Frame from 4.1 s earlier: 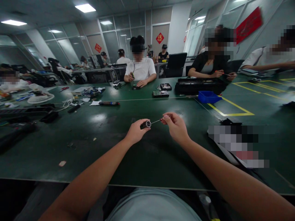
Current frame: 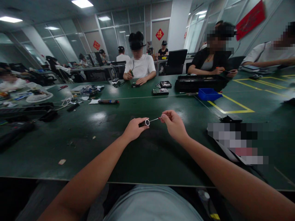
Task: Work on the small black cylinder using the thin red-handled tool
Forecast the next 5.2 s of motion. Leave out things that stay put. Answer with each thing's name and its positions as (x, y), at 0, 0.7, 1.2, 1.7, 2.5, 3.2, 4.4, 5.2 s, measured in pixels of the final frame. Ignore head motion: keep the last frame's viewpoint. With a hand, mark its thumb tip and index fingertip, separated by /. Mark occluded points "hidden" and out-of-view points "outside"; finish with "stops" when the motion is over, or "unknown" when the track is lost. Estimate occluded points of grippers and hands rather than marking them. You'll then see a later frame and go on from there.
right hand: (162, 114)/(162, 114) (168, 109)/(165, 114) (164, 114)/(162, 116) (161, 117)/(159, 118) (162, 116)/(160, 117) (161, 117)/(159, 117) (164, 113)/(162, 115) (163, 115)/(161, 116)

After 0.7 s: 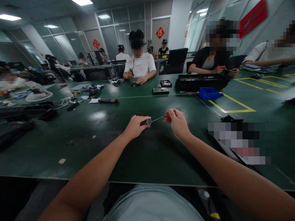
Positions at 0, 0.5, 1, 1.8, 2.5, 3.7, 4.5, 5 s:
small black cylinder with silver rim: (146, 122) (146, 123) (147, 124) (147, 123) (146, 124) (147, 123) (146, 121) (138, 113)
left hand: (149, 126)/(151, 118) (149, 126)/(152, 118) (149, 126)/(152, 119) (149, 126)/(152, 119) (149, 127)/(152, 120) (150, 127)/(152, 119) (148, 124)/(150, 117) (146, 113)/(144, 114)
right hand: (168, 108)/(166, 113) (165, 114)/(163, 116) (161, 117)/(160, 117) (163, 115)/(161, 117) (162, 117)/(160, 117) (165, 113)/(163, 114) stops

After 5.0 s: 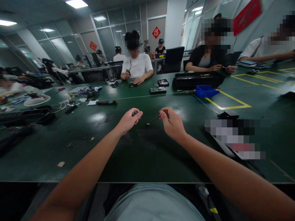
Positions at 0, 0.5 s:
small black cylinder with silver rim: (135, 114) (145, 123)
left hand: (142, 113)/(141, 114) (148, 125)/(148, 123)

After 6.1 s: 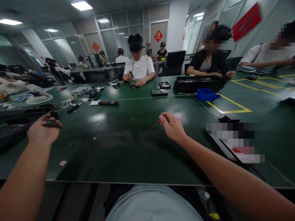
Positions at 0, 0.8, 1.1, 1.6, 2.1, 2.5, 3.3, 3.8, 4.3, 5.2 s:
small black cylinder with silver rim: (52, 124) (151, 122) (152, 125) (146, 122) (147, 123) (147, 124) (146, 123) (147, 123) stops
left hand: (55, 119)/(53, 114) (152, 124)/(155, 116) (155, 130)/(158, 124) (150, 126)/(151, 119) (150, 127)/(152, 119) (150, 127)/(152, 120) (149, 127)/(151, 119) (150, 127)/(152, 119) stops
right hand: (160, 116)/(159, 119) (162, 116)/(160, 115) (160, 116)/(162, 121) (165, 112)/(163, 113) (165, 112)/(163, 113) (163, 113)/(163, 116) (164, 115)/(160, 111) (165, 112)/(162, 115) (168, 109)/(166, 114) (162, 115)/(162, 119)

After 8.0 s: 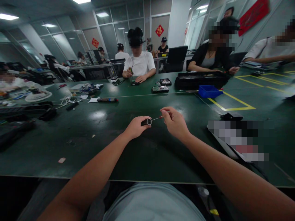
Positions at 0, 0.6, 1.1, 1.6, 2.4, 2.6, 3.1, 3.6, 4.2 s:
small black cylinder with silver rim: (147, 122) (146, 121) (147, 120) (147, 121) (146, 122) (147, 123) (147, 123) (142, 116) (151, 126)
left hand: (150, 126)/(151, 119) (150, 124)/(151, 116) (151, 125)/(153, 117) (151, 125)/(152, 117) (150, 126)/(152, 118) (150, 127)/(152, 119) (150, 127)/(151, 120) (147, 119)/(147, 114) (156, 129)/(154, 125)
right hand: (163, 111)/(160, 112) (165, 108)/(162, 112) (169, 106)/(167, 111) (166, 110)/(164, 113) (165, 111)/(163, 113) (166, 110)/(163, 112) (163, 112)/(162, 115) (167, 110)/(164, 112) (168, 110)/(165, 112)

